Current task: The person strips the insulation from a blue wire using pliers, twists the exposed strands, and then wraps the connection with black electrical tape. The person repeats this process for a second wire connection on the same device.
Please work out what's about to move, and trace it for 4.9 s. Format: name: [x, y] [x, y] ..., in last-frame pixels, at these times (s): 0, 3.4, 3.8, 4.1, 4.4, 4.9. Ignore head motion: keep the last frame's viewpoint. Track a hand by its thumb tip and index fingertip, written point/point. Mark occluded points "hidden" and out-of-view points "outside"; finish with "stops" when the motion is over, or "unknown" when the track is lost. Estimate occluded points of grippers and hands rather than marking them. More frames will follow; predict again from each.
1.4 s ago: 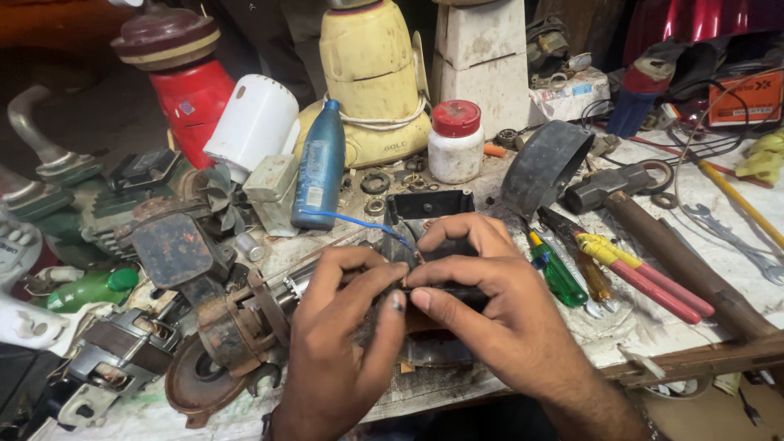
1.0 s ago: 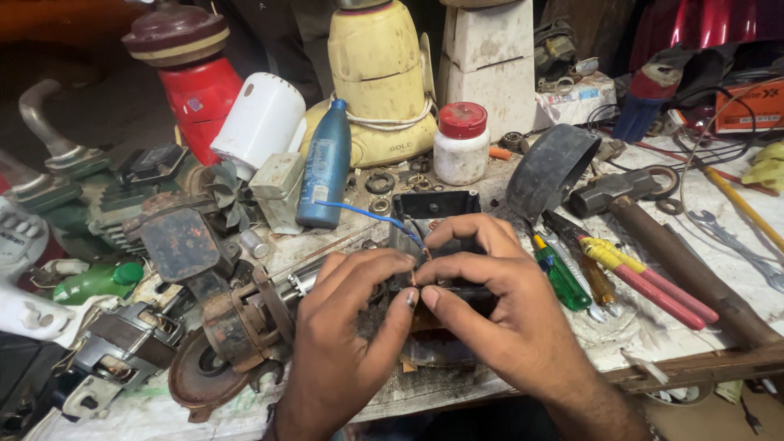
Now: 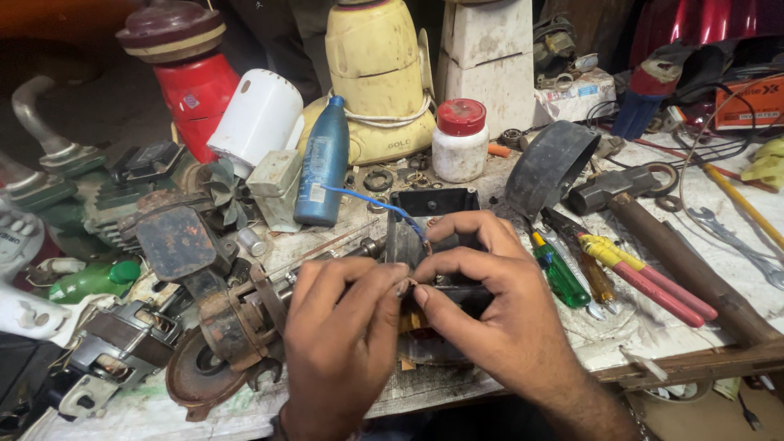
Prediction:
roll of black electrical tape: hidden [528, 235] [516, 259] [492, 360] [471, 356] [461, 346]
right hand: [424, 298]/[423, 276] [546, 283]/[518, 253] [525, 310]/[504, 290] [515, 409]/[495, 380] [506, 391]/[550, 320] [497, 394]/[531, 316]

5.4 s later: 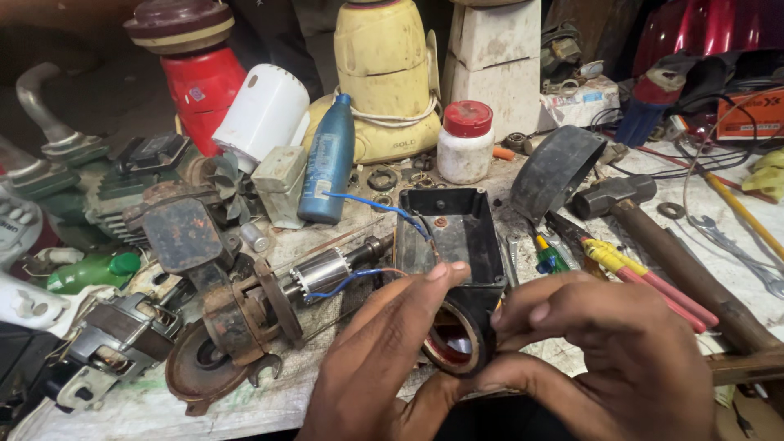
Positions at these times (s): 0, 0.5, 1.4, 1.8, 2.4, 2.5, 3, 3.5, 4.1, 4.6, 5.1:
roll of black electrical tape: [458, 336] [448, 340] [450, 344] [497, 319] [410, 324] [413, 317] hidden hidden hidden hidden [403, 256]
blue wire: [344, 282] [344, 282] [344, 282] [350, 245] [342, 266] [349, 276] [370, 303] [367, 288] [357, 272] [356, 290] [348, 298]
left hand: [466, 370]/[443, 267] [465, 376]/[422, 259] [465, 400]/[409, 312] [387, 278]/[372, 252] [401, 280]/[402, 260] [408, 282]/[409, 263] [447, 295]/[434, 269] [436, 299]/[436, 284] [431, 295]/[426, 281] [432, 294]/[425, 281] [435, 302]/[417, 271]
right hand: [497, 379]/[546, 314] [519, 349]/[563, 304] [504, 349]/[507, 328] [551, 313]/[551, 308] [452, 309]/[459, 300] [450, 301]/[455, 293] [460, 288]/[465, 283] [453, 287]/[460, 277] [449, 285]/[455, 277] stops

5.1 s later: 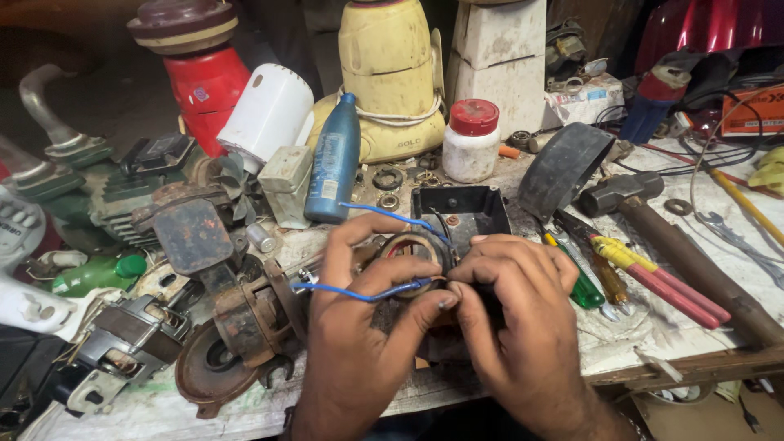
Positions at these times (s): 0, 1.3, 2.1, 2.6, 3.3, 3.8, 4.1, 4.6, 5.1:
roll of black electrical tape: [413, 255] [456, 230] [499, 201] [489, 190] [486, 225] [474, 235] [484, 244] stops
blue wire: [364, 298] [359, 337] [369, 309] [363, 252] [388, 273] [374, 269] [374, 268] [373, 267] [375, 286]
left hand: [447, 301]/[429, 270] [432, 295]/[425, 277] [440, 278]/[434, 267] [433, 258]/[429, 246] [446, 269]/[438, 248] [440, 264]/[435, 249] [438, 263]/[431, 247] [436, 264]/[434, 244] [439, 273]/[438, 251]
right hand: [455, 289]/[461, 274] [482, 270]/[482, 236] [493, 246]/[500, 218] [487, 245]/[492, 214] [487, 277]/[485, 228] [469, 296]/[473, 250] [475, 304]/[479, 256] stops

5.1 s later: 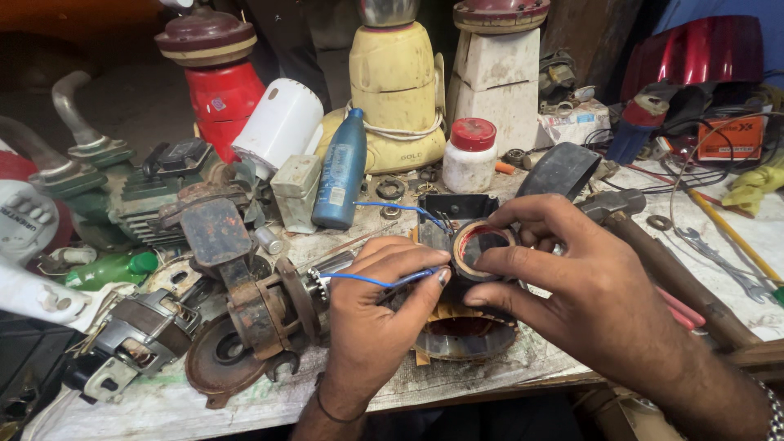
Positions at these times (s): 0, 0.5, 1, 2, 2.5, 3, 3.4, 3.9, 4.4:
roll of black electrical tape: [484, 251] [492, 286] [466, 316] [442, 307] [429, 300] [425, 232] [434, 224] [469, 244] [449, 259]
blue wire: [382, 284] [375, 283] [375, 305] [368, 275] [380, 282] [379, 283] [377, 300] [370, 297] [394, 182]
left hand: [440, 276]/[440, 255] [439, 278]/[438, 263] [434, 280]/[442, 269] [426, 282]/[434, 256] [461, 329]/[439, 253] [418, 276]/[430, 252] [434, 270]/[424, 260] [426, 257]/[415, 253] [444, 227]/[439, 216]
right hand: [475, 305]/[480, 258] [480, 347]/[497, 304] [478, 273]/[465, 263] [450, 273]/[450, 261] [457, 268]/[457, 256] [455, 271]/[459, 260] [459, 271]/[463, 253] [474, 254]/[464, 201] [491, 252]/[483, 235]

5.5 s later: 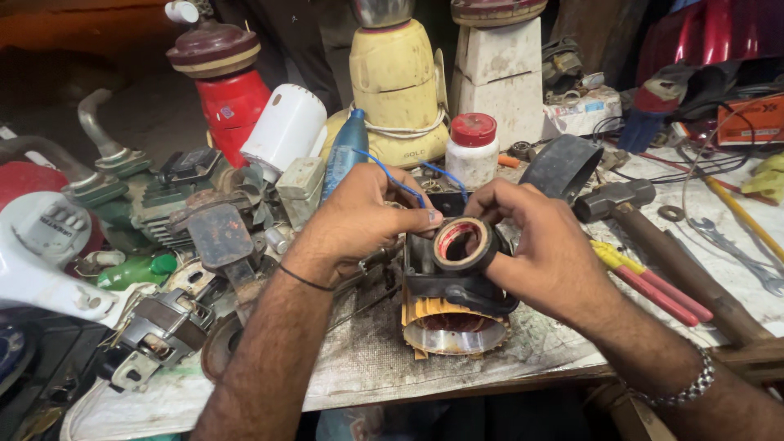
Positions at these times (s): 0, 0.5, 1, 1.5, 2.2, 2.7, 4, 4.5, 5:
roll of black electrical tape: [464, 246] [452, 261] [427, 268] [417, 266] [450, 227] hidden [453, 233] [434, 269] [429, 288]
blue wire: [387, 174] [381, 192] [386, 183] [415, 187] [443, 239] [384, 220] [350, 209] [360, 196] [397, 187]
left hand: [438, 224]/[431, 219] [435, 227]/[427, 219] [433, 225]/[428, 214] [452, 238]/[432, 221] [419, 244]/[440, 224] [432, 232]/[425, 224] [421, 232]/[412, 249] [425, 226]/[417, 245] [448, 235]/[418, 244]
right hand: [460, 249]/[474, 215] [496, 231]/[466, 200] [449, 241]/[442, 228] [449, 245]/[459, 219] [464, 258]/[459, 241] [454, 241]/[449, 220] [468, 274]/[482, 244] [458, 215]/[443, 233] [450, 258]/[428, 226]

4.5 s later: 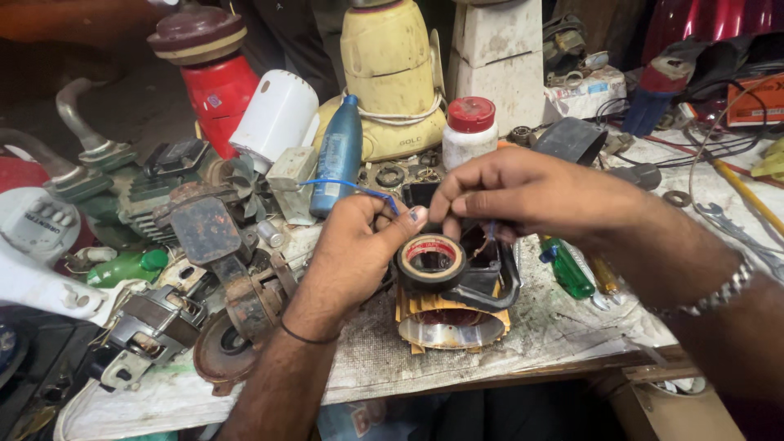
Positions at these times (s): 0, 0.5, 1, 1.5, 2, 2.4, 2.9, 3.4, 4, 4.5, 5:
roll of black electrical tape: [431, 260] [426, 280] [438, 264] [450, 248] [462, 232] [459, 224] [467, 268] [431, 316] [437, 317] [405, 307] [388, 248]
blue wire: [354, 186] [391, 176] [388, 232] [402, 258] [353, 237] [351, 261] [351, 286] [354, 255] [372, 280] [363, 292] [354, 310]
left hand: [422, 216]/[414, 236] [445, 226]/[414, 235] [444, 247]/[446, 229] [441, 254]/[445, 245] [421, 233]/[414, 232] [413, 237]/[407, 235] [420, 252]/[417, 251] [431, 263]/[415, 251] [451, 280]/[427, 260] [423, 341]/[423, 257] [403, 295]/[418, 244]
right hand: [455, 204]/[440, 222] [448, 249]/[425, 216] [451, 253]/[433, 210] [452, 268]/[432, 248] [467, 277]/[468, 232] [480, 221]/[474, 176] [501, 272]/[457, 216] [477, 351]/[468, 298] [454, 279]/[452, 261] [447, 281]/[444, 265] [440, 282]/[437, 267]

